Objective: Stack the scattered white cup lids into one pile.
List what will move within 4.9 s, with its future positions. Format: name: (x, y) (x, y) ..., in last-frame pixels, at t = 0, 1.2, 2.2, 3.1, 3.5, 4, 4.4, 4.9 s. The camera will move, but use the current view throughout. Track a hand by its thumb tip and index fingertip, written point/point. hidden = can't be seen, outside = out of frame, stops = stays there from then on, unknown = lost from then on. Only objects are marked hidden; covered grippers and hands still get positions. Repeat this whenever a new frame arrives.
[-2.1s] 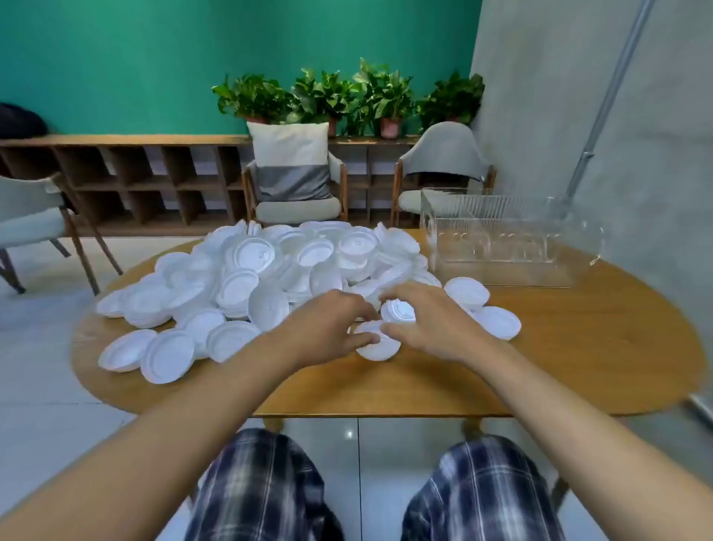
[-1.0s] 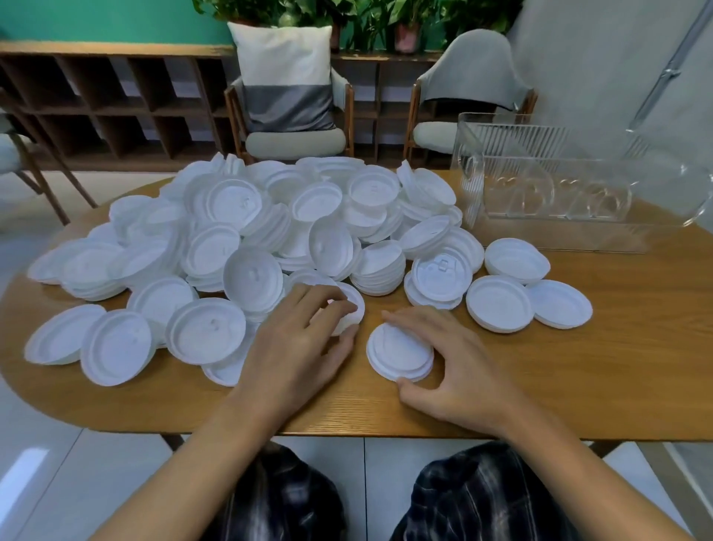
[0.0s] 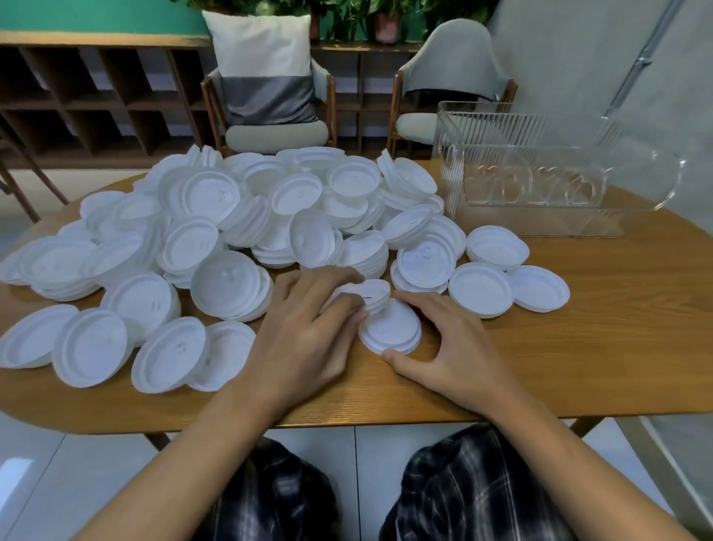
white cup lid: (391, 328) (419, 342) (417, 346) (419, 349) (375, 340) stops
white cup lid: (363, 294) (409, 326) (413, 330) (416, 336) (373, 329) (371, 327) hidden hidden
white cup lid: (326, 305) (326, 305) (326, 305) (326, 305) (304, 328) (302, 311) (349, 327) (354, 330)
left hand: (354, 303)/(351, 301) (431, 346)/(398, 297) (431, 342)/(410, 315) (431, 346)/(405, 316) (333, 347)/(317, 322) (322, 311)/(317, 271) (371, 336)/(350, 302) (393, 347)/(359, 299)
right hand: (387, 356)/(393, 296) (409, 365)/(421, 289) (405, 374)/(417, 296) (405, 370)/(414, 301) (368, 362)/(372, 299) (364, 364)/(372, 290) (364, 361)/(372, 285) (364, 372)/(374, 283)

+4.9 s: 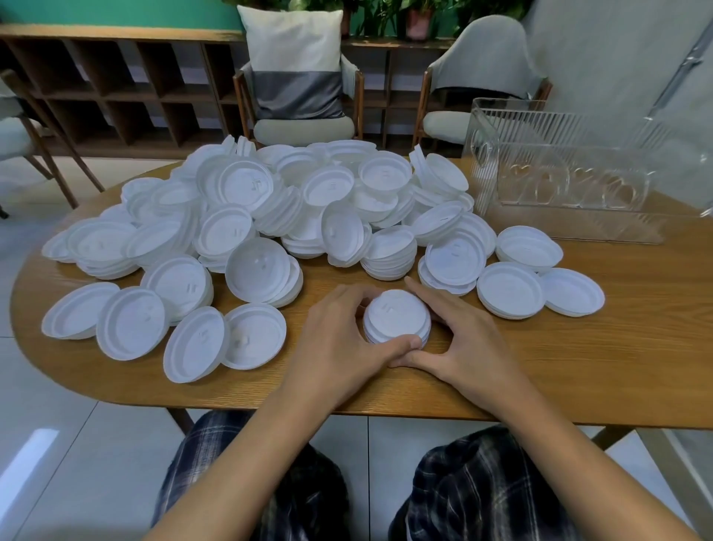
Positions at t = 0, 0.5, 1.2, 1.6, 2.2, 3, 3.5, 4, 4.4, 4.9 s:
white cup lid: (397, 316) (396, 320) (342, 329) (355, 324) hidden hidden hidden hidden hidden hidden
white cup lid: (253, 336) (253, 336) (257, 317) (291, 315) (366, 303) (372, 315) (374, 317) (375, 320) (362, 322) (323, 320)
left hand: (420, 341)/(387, 291) (407, 335)/(382, 297) (299, 356)/(290, 330) (313, 341)/(323, 323) (330, 299)/(346, 278) (398, 335)/(369, 288) (397, 335)/(364, 299) (393, 338)/(362, 304) (368, 340)/(343, 295) (255, 356)/(236, 343)
right hand: (390, 364)/(403, 277) (388, 364)/(402, 287) (335, 362)/(349, 289) (350, 359)/(361, 290) (365, 357)/(381, 274) (367, 354)/(378, 284) (361, 362)/(379, 281) (362, 366)/(384, 283) (347, 360)/(367, 284) (305, 364)/(323, 295)

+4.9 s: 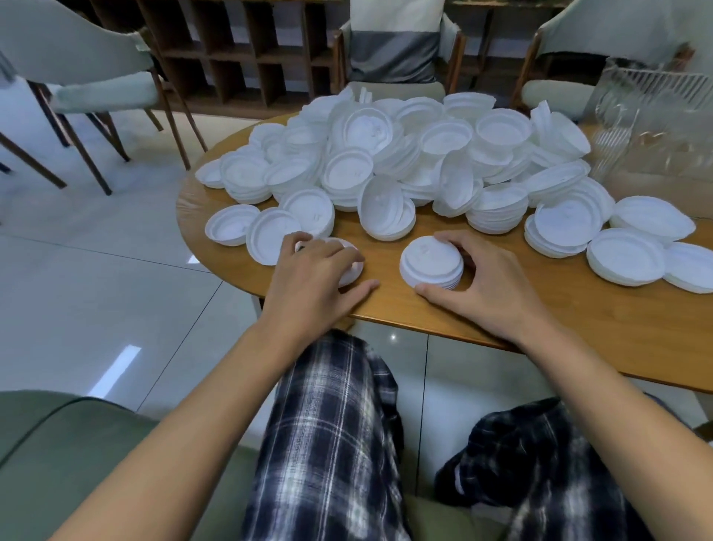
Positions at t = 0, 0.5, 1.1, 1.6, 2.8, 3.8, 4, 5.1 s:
white cup lid: (431, 259) (454, 259) hidden hidden hidden hidden hidden hidden
white cup lid: (336, 260) (411, 254) (488, 243) (490, 251) (476, 253) (476, 251) (478, 250) hidden
white cup lid: (381, 205) (381, 205) (381, 205) (381, 205) (383, 198) (412, 212) (426, 217) (479, 245)
white cup lid: hidden hidden hidden hidden hidden (455, 215) (443, 201) (443, 201)
left hand: (373, 278)/(356, 266) (403, 257)/(423, 239) (456, 228)/(471, 221) (504, 270)/(484, 225) (400, 246)/(409, 227) (402, 244)/(421, 221) (411, 234)/(415, 224) (482, 258)/(479, 215)
right hand: (416, 291)/(435, 236) (440, 293)/(452, 243) (482, 288)/(499, 223) (477, 292)/(503, 214) (461, 285)/(481, 230) (460, 282)/(483, 231) (462, 281)/(483, 227) (468, 277)/(488, 219)

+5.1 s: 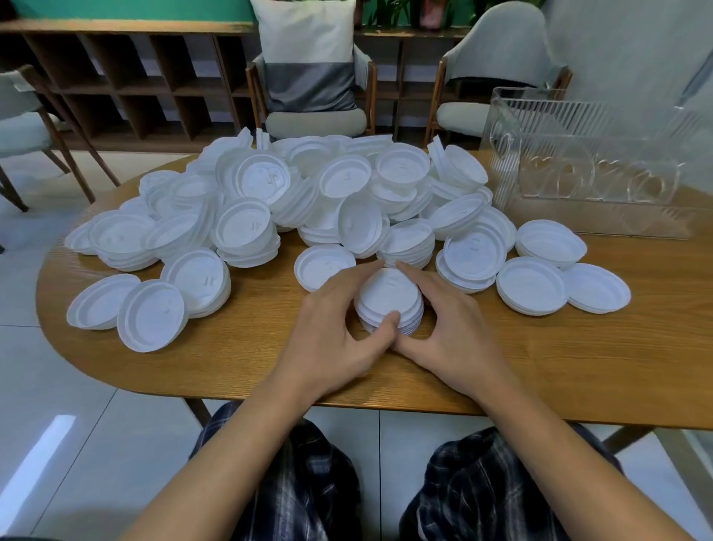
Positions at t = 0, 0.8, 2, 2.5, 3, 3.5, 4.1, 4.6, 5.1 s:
white cup lid: (324, 267) (324, 267) (345, 268) (387, 296) (382, 300) (380, 303) (382, 303) stops
left hand: (389, 311)/(381, 264) (407, 324)/(375, 280) (334, 274)/(328, 242) (379, 295)/(365, 282) (403, 323)/(376, 275) (407, 326)/(368, 288) (413, 330)/(386, 277) (320, 305)/(328, 283) (325, 278)/(318, 236)
right hand: (380, 330)/(395, 263) (380, 343)/(399, 265) (374, 333)/(392, 262) (375, 335)/(393, 261) (372, 344)/(391, 257) (373, 348)/(390, 263) (376, 344)/(392, 262) (367, 340)/(393, 253) (369, 337)/(388, 270)

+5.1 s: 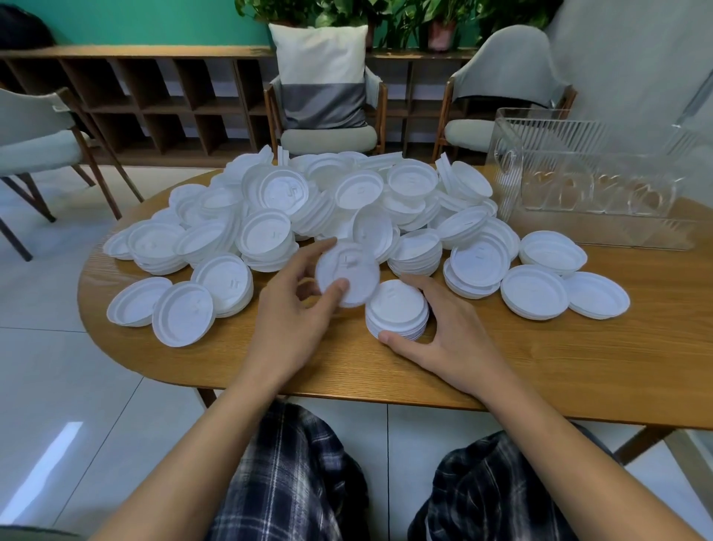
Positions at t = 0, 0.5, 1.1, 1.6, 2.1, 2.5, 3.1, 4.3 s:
white cup lid: (348, 273) (391, 301) (379, 307) (304, 312) (278, 312) (307, 310) (381, 303) hidden
white cup lid: (183, 315) (183, 315) (183, 315) (183, 315) (171, 297) (232, 298) (340, 284) (396, 293)
white cup lid: (222, 282) (222, 282) (222, 282) (222, 282) (221, 279) (244, 280) (272, 294) (272, 294)
left hand: (341, 281)/(335, 243) (399, 311)/(374, 281) (398, 329)/(373, 282) (244, 325)/(239, 302) (213, 324)/(223, 297) (261, 321)/(275, 297) (330, 279)/(333, 259) (409, 303)/(382, 267)
right hand: (380, 337)/(398, 275) (379, 340)/(395, 272) (374, 345)/(389, 269) (309, 346)/(329, 268) (295, 344)/(314, 267) (317, 343)/(337, 269) (374, 339)/(391, 269) (385, 335)/(410, 258)

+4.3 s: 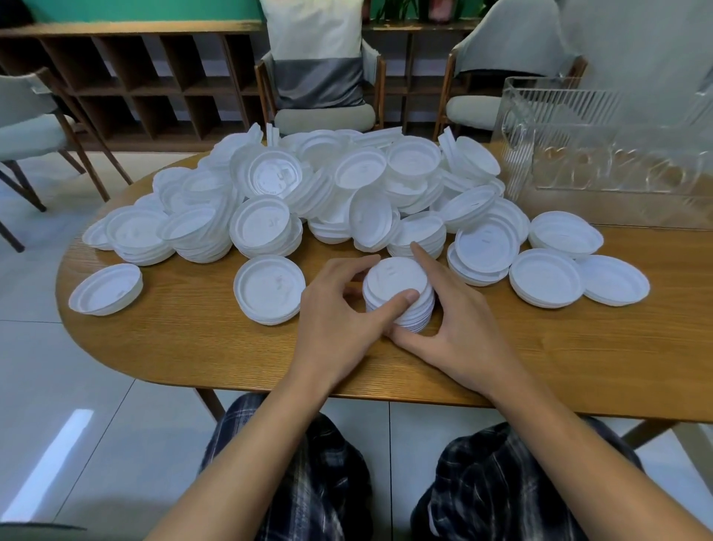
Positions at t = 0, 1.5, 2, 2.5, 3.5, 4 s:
white cup lid: (270, 287) (317, 270) (351, 256) (399, 284) stops
white cup lid: hidden hidden (313, 273) (313, 273) (316, 258) (328, 257)
left hand: (411, 293)/(381, 253) (326, 306)/(336, 279) (345, 265)/(340, 242) (384, 281)/(386, 264) (336, 291)/(335, 266) (332, 299)/(337, 280)

